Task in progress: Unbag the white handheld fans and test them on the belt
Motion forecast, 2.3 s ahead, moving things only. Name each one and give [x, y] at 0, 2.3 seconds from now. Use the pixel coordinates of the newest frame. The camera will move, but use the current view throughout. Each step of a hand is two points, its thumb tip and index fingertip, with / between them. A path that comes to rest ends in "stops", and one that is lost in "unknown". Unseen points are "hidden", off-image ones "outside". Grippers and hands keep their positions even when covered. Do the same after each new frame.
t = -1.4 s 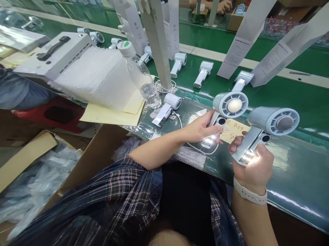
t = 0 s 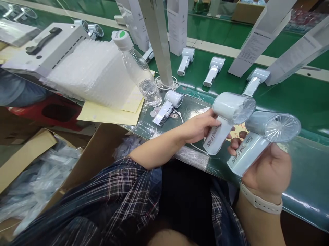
pale blue-white handheld fan: [225, 120] [114, 91]
pale blue-white handheld fan: [260, 139] outside
left hand: [224, 123]/[228, 116] [168, 117]/[159, 96]
right hand: [269, 138]/[251, 131] outside

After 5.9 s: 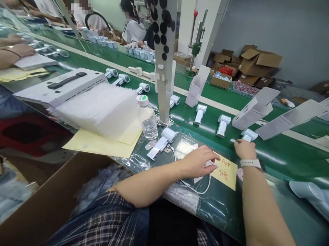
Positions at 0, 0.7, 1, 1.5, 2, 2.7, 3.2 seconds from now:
pale blue-white handheld fan: [223, 125] [216, 139] [188, 179] [190, 155] [183, 155] [186, 156] [201, 168]
pale blue-white handheld fan: hidden [231, 136] [213, 154] [205, 145] [202, 145] [205, 147] [219, 155]
white charging cable: [195, 191] [195, 191] [195, 191] [187, 194] [182, 193] [184, 189] [174, 154]
left hand: [217, 167]/[220, 161] [209, 142]/[214, 144] [203, 134]/[213, 144] [188, 134]/[205, 144] [183, 134]/[203, 149] [178, 131]/[202, 153] [194, 148]/[211, 155]

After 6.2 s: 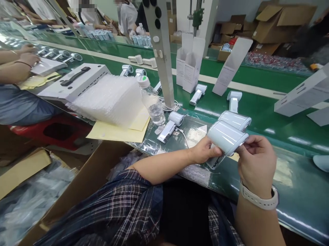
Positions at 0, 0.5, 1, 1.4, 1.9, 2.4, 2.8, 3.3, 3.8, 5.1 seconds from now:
pale blue-white handheld fan: [225, 140] [213, 133] [214, 134] [214, 135] [214, 138] [206, 131] [210, 134] [215, 136] [228, 139] [223, 135]
pale blue-white handheld fan: [235, 123] hidden hidden hidden hidden [222, 126] [230, 129] [236, 123] [243, 143] [258, 151]
small round black sticker: hidden hidden hidden hidden [159, 27] [251, 127] [231, 139] hidden hidden hidden
left hand: [221, 150]/[231, 148] [209, 118]/[220, 127] unknown
right hand: [230, 143]/[245, 146] [177, 22]/[204, 13] [173, 6]/outside [171, 62]/[176, 55] [156, 21]/[167, 6] [250, 124]/[280, 117] [232, 136]/[252, 136] [233, 135]/[252, 135] [234, 160]/[237, 145] [272, 151]/[246, 153]

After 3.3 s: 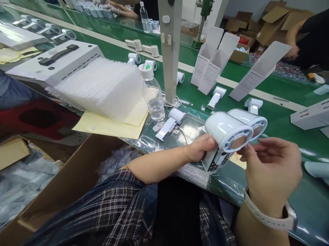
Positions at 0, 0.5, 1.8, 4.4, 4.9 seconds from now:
pale blue-white handheld fan: [223, 139] [239, 144] [231, 138] [187, 121] [204, 133]
pale blue-white handheld fan: [248, 127] [245, 146] [260, 156] hidden hidden
left hand: [211, 139]/[232, 144] [228, 147]/[233, 150] [231, 138]/[229, 136] [217, 129]/[203, 113] unknown
right hand: [241, 138]/[260, 140] [238, 164]/[239, 147] [278, 157]/[251, 157] unknown

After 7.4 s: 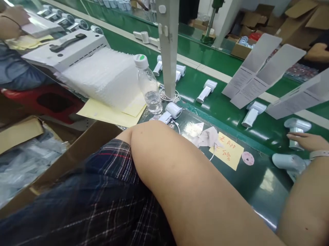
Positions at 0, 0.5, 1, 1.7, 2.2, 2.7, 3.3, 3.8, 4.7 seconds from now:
pale blue-white handheld fan: [253, 113] [250, 112] [249, 121] hidden hidden hidden hidden hidden [193, 160]
pale blue-white handheld fan: [297, 131] [269, 122] [256, 124] [227, 130] [229, 118] [226, 115] [224, 117] [227, 120] [227, 130]
white charging cable: [178, 128] [178, 128] [178, 128] [192, 158] [190, 164] [186, 161] [188, 161] [189, 163] [187, 157]
right hand: [283, 124]/[289, 137] [240, 119]/[251, 127] unknown

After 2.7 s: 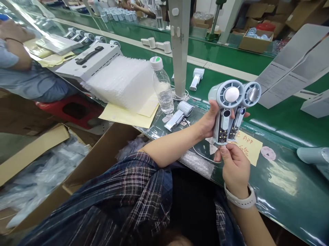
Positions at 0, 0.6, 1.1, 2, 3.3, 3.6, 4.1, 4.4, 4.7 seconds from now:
pale blue-white handheld fan: [225, 109] [220, 110] [224, 115] [233, 142] [199, 132] stops
pale blue-white handheld fan: [244, 107] [242, 108] [247, 110] [247, 121] [236, 150] [239, 147] [248, 153] [244, 156] [238, 154]
left hand: [213, 92]/[230, 119] [205, 92]/[226, 118] [202, 99]/[230, 126] [233, 150]/[234, 142] [118, 118]/[121, 118] [123, 116]/[118, 118] [108, 107]/[102, 105] [178, 126]/[176, 128] [224, 168]/[222, 171]
right hand: [220, 145]/[218, 151] [228, 146]/[224, 152] [230, 148]/[225, 157] [236, 147]/[239, 136] [238, 146]/[223, 147] [250, 151]/[230, 148] [252, 164]/[240, 153] [231, 170]/[236, 155] [239, 168]/[232, 151]

